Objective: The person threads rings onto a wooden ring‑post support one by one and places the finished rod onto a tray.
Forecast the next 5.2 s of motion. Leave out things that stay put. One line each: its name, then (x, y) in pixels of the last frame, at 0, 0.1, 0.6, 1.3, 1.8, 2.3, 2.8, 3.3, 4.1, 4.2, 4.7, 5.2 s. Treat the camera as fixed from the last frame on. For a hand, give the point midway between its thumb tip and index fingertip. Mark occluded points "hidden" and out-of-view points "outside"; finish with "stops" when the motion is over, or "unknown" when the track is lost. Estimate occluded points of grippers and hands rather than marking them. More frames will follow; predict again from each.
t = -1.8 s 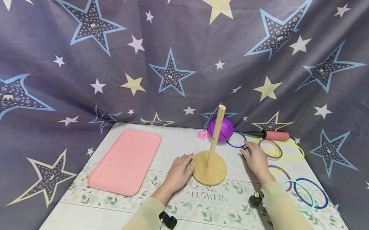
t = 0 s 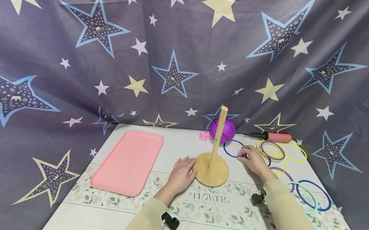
blue ring: (234, 149) (234, 150) (234, 151) (239, 152) (240, 150) (247, 138) (254, 127) (249, 119) (230, 118) (228, 119) (222, 126) (220, 136)
right hand: (235, 157) (235, 158) (234, 158) (240, 150) (248, 145) (258, 137) (269, 127) (263, 120) (242, 118) (240, 119) (233, 126) (229, 136)

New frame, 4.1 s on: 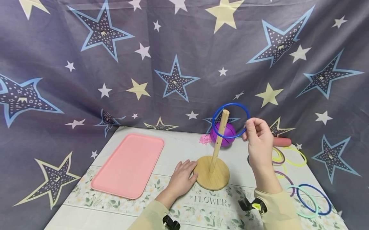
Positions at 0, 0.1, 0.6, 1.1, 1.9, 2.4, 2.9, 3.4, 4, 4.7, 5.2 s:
blue ring: (231, 121) (229, 121) (224, 128) (221, 138) (217, 150) (215, 157) (214, 162) (213, 167) (213, 168) stops
right hand: (243, 121) (242, 122) (234, 129) (230, 139) (225, 149) (222, 155) (221, 159) (221, 163) stops

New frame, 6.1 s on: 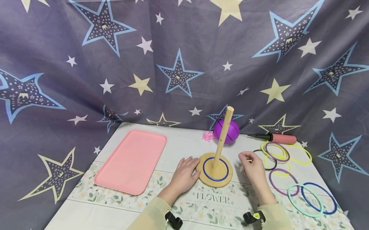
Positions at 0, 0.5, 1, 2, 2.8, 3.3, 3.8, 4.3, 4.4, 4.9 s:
purple ring: (277, 152) (277, 152) (277, 152) (277, 152) (276, 154) (272, 153) (265, 147) (261, 142) (261, 141) (262, 133)
right hand: (236, 154) (257, 147) (269, 149) (265, 157) (266, 157) (270, 149) (271, 141) (270, 134) (270, 133) (271, 126)

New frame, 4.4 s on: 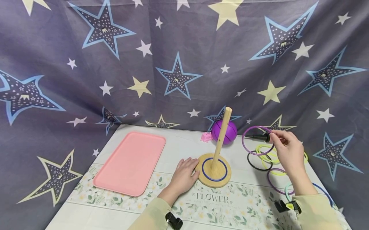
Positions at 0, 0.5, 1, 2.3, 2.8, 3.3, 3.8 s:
purple ring: (258, 141) (259, 133) (255, 125) (227, 125) (226, 134) (223, 142) (220, 155)
right hand: (267, 133) (268, 126) (261, 119) (234, 118) (232, 128) (228, 138) (226, 149)

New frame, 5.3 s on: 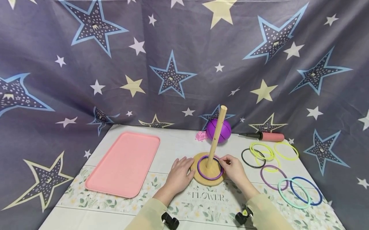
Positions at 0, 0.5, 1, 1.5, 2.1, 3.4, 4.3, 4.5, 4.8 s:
right hand: (216, 161) (216, 161) (215, 162) (216, 162) (217, 161) (227, 154) (250, 149) (252, 150) (255, 150)

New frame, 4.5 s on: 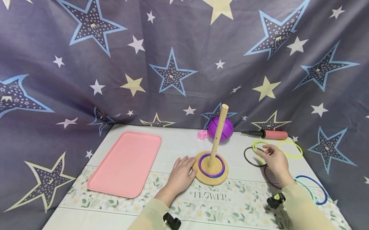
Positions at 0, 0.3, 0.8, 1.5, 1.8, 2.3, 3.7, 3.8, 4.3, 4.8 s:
yellow ring: (266, 149) (265, 149) (266, 151) (265, 150) (266, 150) (264, 148) (254, 137) (253, 136) (252, 131) (254, 124)
right hand: (255, 148) (257, 148) (258, 152) (258, 155) (260, 153) (263, 147) (262, 133) (261, 132) (262, 125) (264, 120)

